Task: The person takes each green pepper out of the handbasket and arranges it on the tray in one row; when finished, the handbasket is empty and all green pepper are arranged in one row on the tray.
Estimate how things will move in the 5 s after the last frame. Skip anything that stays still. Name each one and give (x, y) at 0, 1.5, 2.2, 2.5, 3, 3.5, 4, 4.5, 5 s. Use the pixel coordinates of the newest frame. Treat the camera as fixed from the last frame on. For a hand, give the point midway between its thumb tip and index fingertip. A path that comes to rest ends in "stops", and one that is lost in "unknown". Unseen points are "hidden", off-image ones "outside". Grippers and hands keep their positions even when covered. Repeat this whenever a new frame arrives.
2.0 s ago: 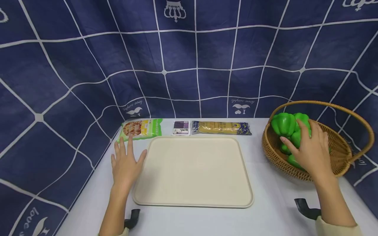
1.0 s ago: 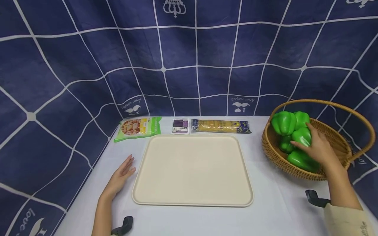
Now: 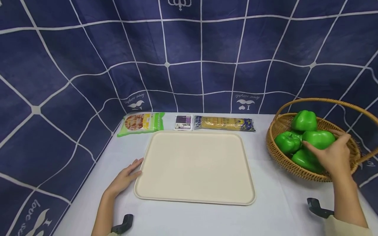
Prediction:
green bell pepper: (318, 140) (214, 124) (182, 142) (185, 143) (183, 142) (167, 142) (153, 142) (149, 144) (149, 145)
right hand: (325, 136) (210, 123) (179, 142) (182, 144) (182, 143) (167, 142) (153, 141) (150, 144) (154, 142)

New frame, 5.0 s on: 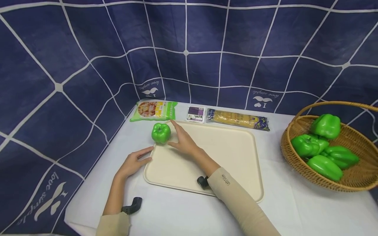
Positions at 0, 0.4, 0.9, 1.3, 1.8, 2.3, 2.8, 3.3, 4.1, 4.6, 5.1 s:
green bell pepper: (305, 146) (305, 146) (305, 146) (305, 146) (305, 144) (305, 144) (313, 141) (278, 135) (211, 141) (205, 143) (187, 136)
right hand: (166, 132) (193, 134) (276, 127) (320, 128) (310, 136) (306, 140) (316, 137) (277, 134) (207, 141) (200, 142) (184, 135)

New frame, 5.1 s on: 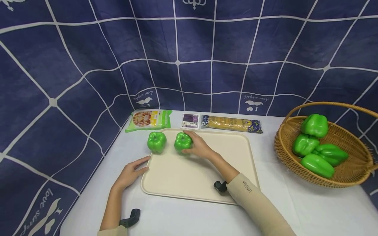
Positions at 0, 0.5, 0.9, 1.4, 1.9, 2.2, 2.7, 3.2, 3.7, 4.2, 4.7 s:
green bell pepper: (183, 142) (175, 140) stops
right hand: (180, 142) (172, 140) (169, 139) (172, 137) (226, 129) (272, 130) (326, 125) (324, 127) (313, 125) (314, 130) (315, 131)

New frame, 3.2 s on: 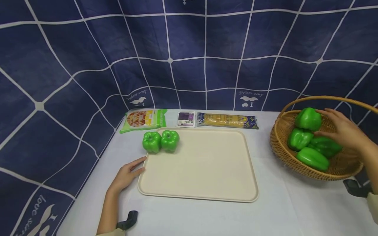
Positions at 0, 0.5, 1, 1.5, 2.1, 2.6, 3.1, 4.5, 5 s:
green bell pepper: (309, 119) (309, 120) (308, 120) (308, 121) (308, 121) (310, 121) (307, 124) (205, 149) (198, 145)
right hand: (318, 121) (308, 119) (309, 124) (310, 126) (309, 125) (312, 122) (315, 123) (208, 147) (199, 145)

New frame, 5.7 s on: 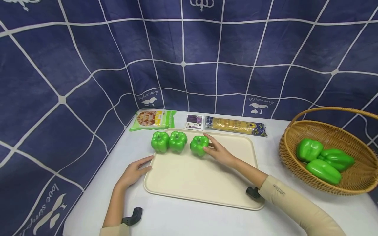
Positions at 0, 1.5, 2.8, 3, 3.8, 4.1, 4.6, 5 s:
right hand: (202, 142) (217, 140) (312, 136) (309, 138) (305, 142) (304, 143) (310, 139) (308, 140)

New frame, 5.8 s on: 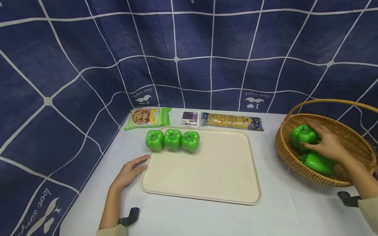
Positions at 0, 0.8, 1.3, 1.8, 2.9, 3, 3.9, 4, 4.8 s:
green bell pepper: (304, 138) (281, 136) (233, 139) (218, 146) (207, 143) stops
right hand: (307, 133) (286, 141) (234, 142) (218, 147) (208, 143) (208, 143) (258, 141) (272, 139) (325, 139)

